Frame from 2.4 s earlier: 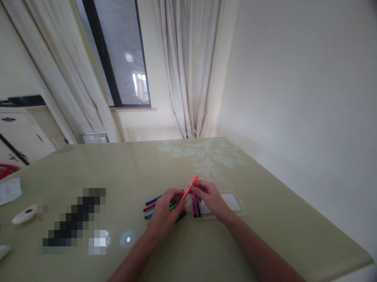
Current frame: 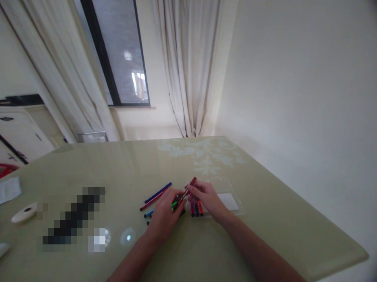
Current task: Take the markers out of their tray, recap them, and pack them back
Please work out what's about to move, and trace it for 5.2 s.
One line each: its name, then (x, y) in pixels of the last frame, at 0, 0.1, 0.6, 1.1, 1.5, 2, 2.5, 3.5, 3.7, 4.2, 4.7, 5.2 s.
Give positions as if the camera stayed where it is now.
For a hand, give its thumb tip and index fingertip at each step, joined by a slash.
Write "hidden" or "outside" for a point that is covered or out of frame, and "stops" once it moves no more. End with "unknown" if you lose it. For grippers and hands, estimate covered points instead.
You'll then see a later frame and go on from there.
brown marker: (185, 193) (192, 188) (201, 198) (201, 199) (203, 202) stops
red marker: (153, 201) (153, 201) (153, 201) (153, 201) (164, 194) (185, 193) (210, 195) (206, 202) stops
dark blue marker: (158, 193) (158, 193) (158, 193) (158, 193) (158, 193) (158, 193) (158, 193) (163, 188) (172, 185) (190, 195) (208, 189) (211, 193)
left hand: (184, 200)/(185, 195) (188, 204)/(189, 197) (194, 219)/(203, 209) (190, 211)/(198, 204) (160, 195)/(159, 196) (189, 200)/(188, 196) (197, 221)/(206, 207) (155, 191)/(156, 191) (165, 190)/(166, 191) (187, 202)/(189, 198) (196, 218)/(204, 202) (204, 234)/(215, 211)
right hand: (189, 185)/(186, 189) (194, 180)/(190, 182) (198, 191)/(196, 191) (199, 191)/(199, 192) (199, 185)/(198, 188) (188, 194)/(186, 193) (204, 183)/(203, 182) (199, 185)/(200, 188) (194, 186)/(195, 191) (194, 182)/(191, 184) (203, 177)/(201, 176) (207, 183)/(206, 184)

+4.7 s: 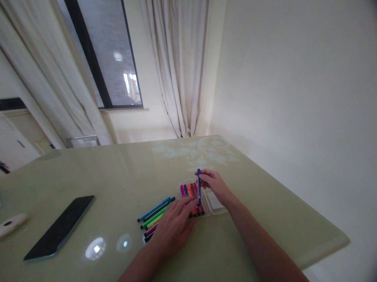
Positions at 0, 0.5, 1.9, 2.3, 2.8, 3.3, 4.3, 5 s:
dark blue marker: (199, 188) (204, 193) (177, 192) stops
light blue marker: (154, 209) (154, 209) hidden hidden (135, 190) (179, 196) (186, 189) (185, 194)
dark green marker: (158, 213) (158, 213) (168, 196) (143, 188) (133, 196) stops
bright green marker: (155, 218) (155, 218) (165, 201) (140, 191) (129, 200) stops
yellow marker: (154, 222) (154, 222) (168, 204) (147, 191) (139, 199) stops
magenta marker: (151, 230) (151, 230) (171, 207) (151, 193) (143, 204) stops
black marker: (150, 237) (150, 237) (172, 210) (154, 195) (143, 210) stops
clear plastic marker tray: (207, 199) (207, 199) (205, 198) (193, 198) (186, 199) stops
left hand: (191, 218)/(198, 202) (199, 234)/(210, 210) (173, 209)/(169, 193) (151, 194)/(146, 185) (135, 190)/(134, 191) (182, 200)/(181, 195) (186, 208)/(188, 198) (189, 218)/(196, 209)
right hand: (198, 176)/(195, 176) (201, 183)/(201, 184) (204, 192)/(205, 188) (191, 191)/(192, 189) (186, 191)/(186, 191) (184, 188)/(184, 189) (188, 184)/(189, 184) (189, 190)/(189, 188)

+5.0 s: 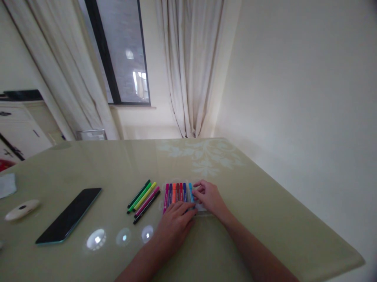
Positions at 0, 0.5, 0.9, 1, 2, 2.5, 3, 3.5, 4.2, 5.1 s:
dark green marker: (139, 193) (139, 193) (144, 187) (144, 188) (199, 193) (195, 195) (195, 196) (194, 195) (198, 202) (198, 202)
bright green marker: (139, 197) (139, 197) (139, 197) (139, 197) (139, 197) (139, 197) (139, 197) (139, 197) (146, 189) (195, 190)
left hand: (191, 220)/(199, 212) (192, 217)/(198, 213) (142, 191)/(140, 190) (140, 192)/(138, 194) (188, 212)/(194, 201) (191, 221)/(203, 209) (190, 217)/(202, 209) (187, 217)/(199, 210) (143, 191)/(142, 194) (181, 199)/(183, 193)
right hand: (192, 191)/(192, 189) (192, 194)/(192, 196) (194, 188)/(194, 192) (193, 188)/(194, 193) (198, 181)/(196, 179) (195, 191)/(193, 189) (195, 191)/(194, 194) (194, 193)/(192, 194) (195, 187)/(194, 190) (194, 183)/(193, 181)

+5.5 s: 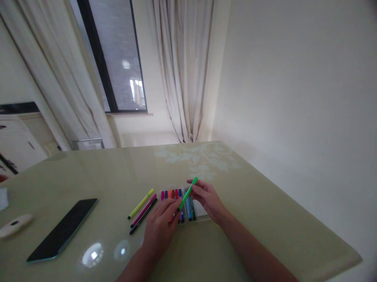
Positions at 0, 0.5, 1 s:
bright green marker: (187, 194) (190, 195) (197, 201)
left hand: (178, 210)/(182, 200) (179, 213)/(189, 203) (188, 224)/(198, 209)
right hand: (191, 186)/(188, 182) (190, 188)/(188, 186) (194, 193)/(193, 192)

